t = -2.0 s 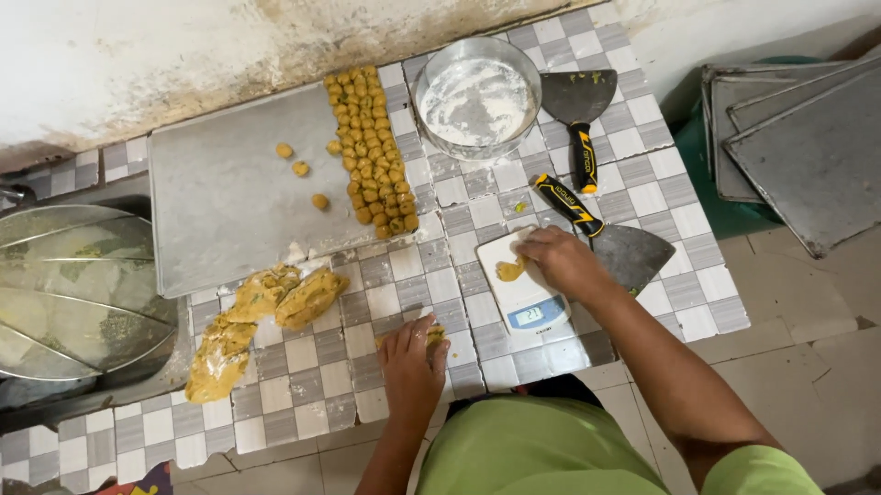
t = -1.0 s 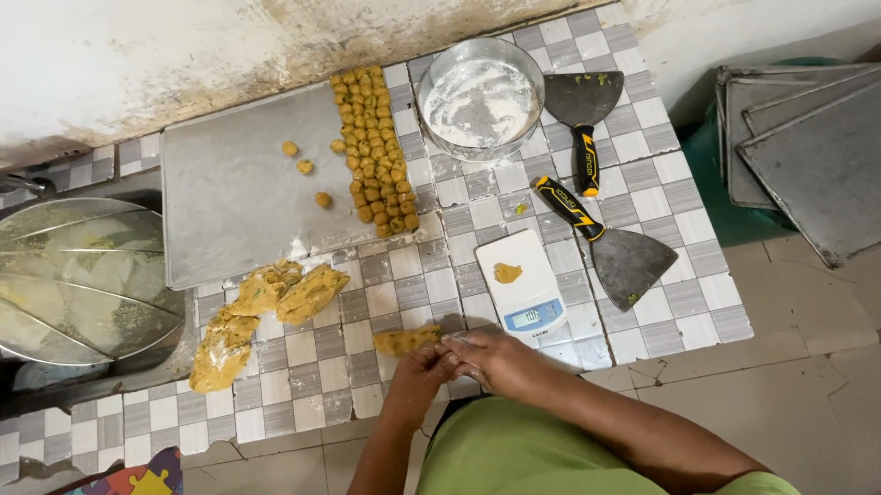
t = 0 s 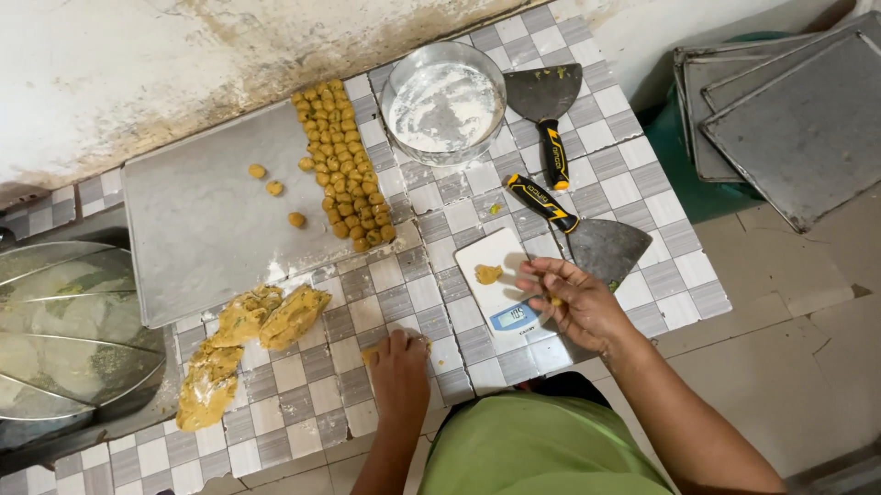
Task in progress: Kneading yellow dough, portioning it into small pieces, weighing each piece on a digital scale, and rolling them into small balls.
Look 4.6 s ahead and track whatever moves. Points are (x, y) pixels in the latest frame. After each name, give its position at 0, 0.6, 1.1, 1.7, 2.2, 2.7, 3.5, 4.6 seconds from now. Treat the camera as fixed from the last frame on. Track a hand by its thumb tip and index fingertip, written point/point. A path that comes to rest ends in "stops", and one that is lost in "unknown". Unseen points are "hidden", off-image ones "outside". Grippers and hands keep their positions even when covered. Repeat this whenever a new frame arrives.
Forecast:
short yellow dough log: (374, 353) (391, 355) (391, 355) (396, 351) (368, 364) (368, 364) hidden (404, 350)
small yellow dough piece: (487, 274) (486, 270) (500, 276) (481, 307) (468, 329) hidden hidden (301, 164)
small yellow dough piece: (555, 298) (525, 269) (536, 246) (406, 225) (313, 209) stops
left hand: (417, 353)/(418, 346) (483, 278)/(475, 265) (428, 280)/(431, 283) (408, 377)/(401, 338) (399, 349)/(415, 313) (353, 327)/(422, 292) (334, 321)/(410, 294) (403, 363)/(395, 346)
right hand: (547, 277)/(530, 264) (521, 288)/(509, 261) (506, 259)/(491, 248) (471, 277)/(466, 247) (474, 338)/(448, 311) (411, 314)/(445, 283) (389, 434)/(350, 372) (472, 299)/(460, 286)

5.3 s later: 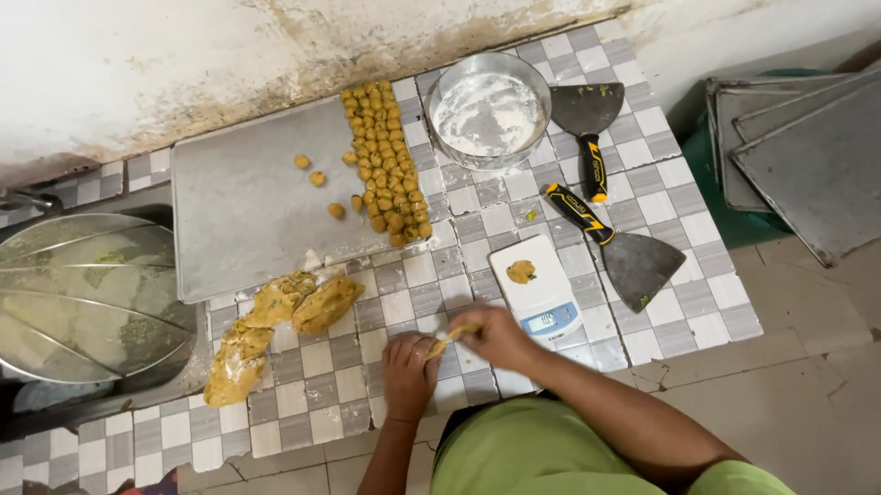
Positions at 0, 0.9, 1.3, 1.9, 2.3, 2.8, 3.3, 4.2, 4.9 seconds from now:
small yellow dough piece: (520, 271) (520, 271) (524, 270) (477, 285) (457, 293) (435, 301) stops
small yellow dough piece: (461, 330) (610, 297) (616, 286) (544, 285) (540, 285) (537, 286) (530, 259) (528, 261) hidden
small yellow dough piece: hidden hidden hidden hidden hidden hidden (531, 284) hidden (317, 191)
left hand: (439, 349)/(433, 343) (540, 310)/(541, 309) (531, 279)/(525, 266) (490, 291)/(488, 286) (518, 315)/(501, 288) (517, 302)/(509, 300) (480, 321)/(480, 312) (440, 315)/(437, 312) (432, 394)/(414, 339)
right hand: (464, 337)/(452, 328) (601, 313)/(598, 292) (610, 294)/(617, 272) (535, 298)/(521, 279) (539, 277)/(519, 276) (523, 289)/(509, 275) (535, 299)/(538, 277) (538, 294)/(539, 275) (448, 356)/(447, 323)

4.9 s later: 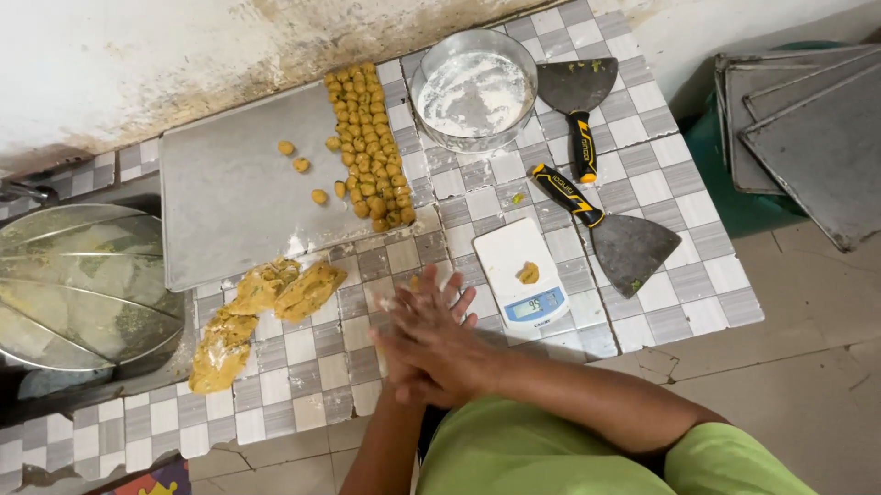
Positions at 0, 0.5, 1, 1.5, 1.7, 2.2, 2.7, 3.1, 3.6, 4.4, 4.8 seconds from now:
short yellow dough log: (400, 339) (400, 339) (400, 339) (400, 339) (400, 339) (400, 339) (401, 337) (405, 338) (379, 334) (369, 338) (369, 338)
small yellow dough piece: (413, 283) (413, 283) (413, 283) (413, 283) (424, 281) (455, 274) (495, 266) (513, 249) (513, 249) (512, 253) (510, 265)
small yellow dough piece: hidden hidden hidden hidden hidden hidden hidden hidden (542, 244) (525, 241) (525, 234)
left hand: (398, 376)/(380, 319) (317, 310)/(380, 274) (251, 273)/(288, 238) (312, 314)/(374, 286) (170, 310)/(232, 251) (406, 362)/(394, 320) (405, 345)/(398, 331) (407, 343)/(405, 326) (387, 334)/(381, 296) (428, 308)/(428, 297) (443, 307)/(448, 305)
right hand: (415, 336)/(404, 299) (343, 415)/(318, 365) (514, 270)/(520, 259) (245, 460)/(218, 373) (284, 233)/(280, 241) (396, 321)/(387, 310) (482, 279)/(475, 262) (401, 345)/(397, 316) (538, 265)/(532, 241) (524, 274)/(506, 255) (538, 247)/(520, 235)

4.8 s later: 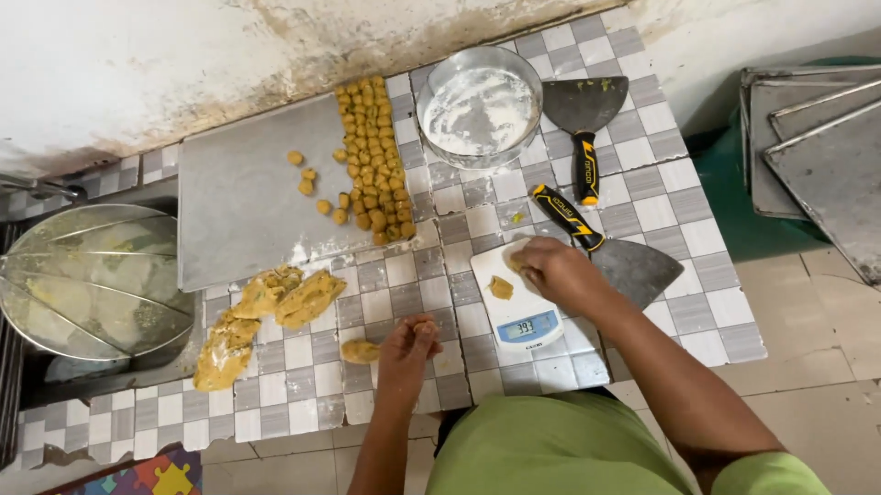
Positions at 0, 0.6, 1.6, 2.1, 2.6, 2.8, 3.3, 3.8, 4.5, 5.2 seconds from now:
small yellow dough piece: (500, 287) (500, 287) (448, 367) (503, 295) (503, 298) (504, 300) (500, 300) (472, 334) (563, 289) hidden
small yellow dough piece: (516, 257) hidden (507, 263) (507, 263) (507, 263) (507, 263) (507, 263) (507, 263) (507, 263) (496, 266)
yellow dough scrap: hidden hidden hidden (418, 333) (448, 340) hidden hidden hidden (394, 343) (434, 336)
left hand: (430, 327)/(435, 324) (449, 356)/(456, 358) (457, 371)/(464, 387) (425, 348)/(426, 322) (441, 348)/(448, 333) (442, 357)/(449, 353) (414, 358)/(424, 353) (450, 352)/(461, 352) (394, 351)/(400, 335) (429, 338)/(440, 336)
right hand: (529, 271)/(512, 258) (452, 375)/(441, 349) (449, 387)/(432, 352) (508, 297)/(495, 279) (466, 329)/(457, 320) (453, 361)/(429, 351) (498, 290)/(489, 268) (476, 336)/(472, 335) (544, 292)/(543, 288) (494, 277)/(488, 268)

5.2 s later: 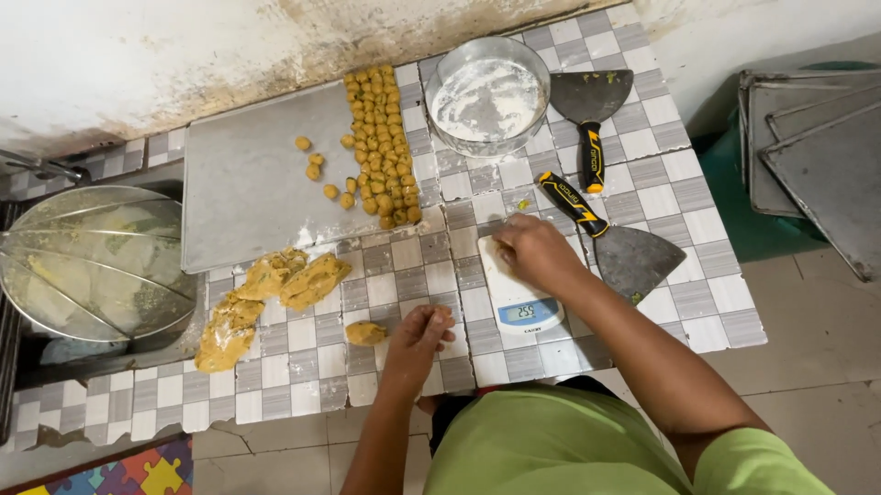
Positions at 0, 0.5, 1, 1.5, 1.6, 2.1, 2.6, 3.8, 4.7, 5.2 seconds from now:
small yellow dough piece: hidden hidden (518, 268) (518, 269) (517, 274) (502, 289) hidden hidden (520, 285) (533, 267)
small yellow dough piece: (504, 249) (487, 290) (496, 265) (503, 246) (503, 246) (503, 246) (503, 246) (513, 252) (504, 244) (504, 244)
yellow dough scrap: (443, 313) (440, 302) (437, 290) hidden hidden hidden (432, 297) (459, 280) hidden hidden
left hand: (439, 315)/(448, 315) (471, 285)/(479, 293) (431, 294)/(439, 281) (445, 310)/(453, 308) (460, 307)/(466, 307) (496, 283)/(493, 291) (430, 316)/(431, 291) (456, 284)/(462, 279) (506, 284)/(506, 291) (456, 274)/(464, 277)
right hand: (502, 259)/(496, 250) (475, 318)/(462, 275) (559, 218)/(547, 225) (516, 283)/(518, 257) (520, 283)/(520, 267) (499, 301)/(485, 279) (527, 266)/(516, 252) (503, 266)/(494, 248) (507, 303)/(503, 278) (534, 284)/(526, 266)

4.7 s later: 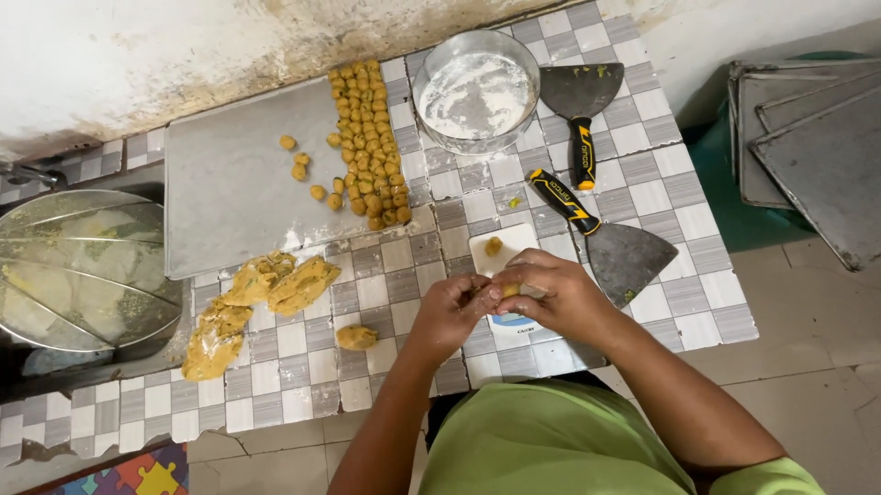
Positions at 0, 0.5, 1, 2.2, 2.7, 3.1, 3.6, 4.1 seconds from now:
small yellow dough piece: (509, 289) (523, 267) hidden hidden (563, 239) (485, 254) (379, 273) (270, 146)
yellow dough scrap: hidden hidden hidden (436, 306) (426, 310) (418, 314) (405, 319) hidden
left hand: (496, 288)/(496, 294) (445, 277)/(454, 279) (444, 284)/(452, 290) (440, 317)/(439, 303) (450, 328)/(429, 337) (423, 286)/(460, 267) (272, 303)/(347, 244) (315, 272)/(373, 244)
right hand: (496, 307)/(492, 282) (524, 285)/(516, 267) (480, 256)/(473, 246) (520, 282)/(517, 263) (572, 230)/(557, 217) (420, 340)/(418, 296) (422, 233)/(434, 193) (374, 315)/(364, 291)

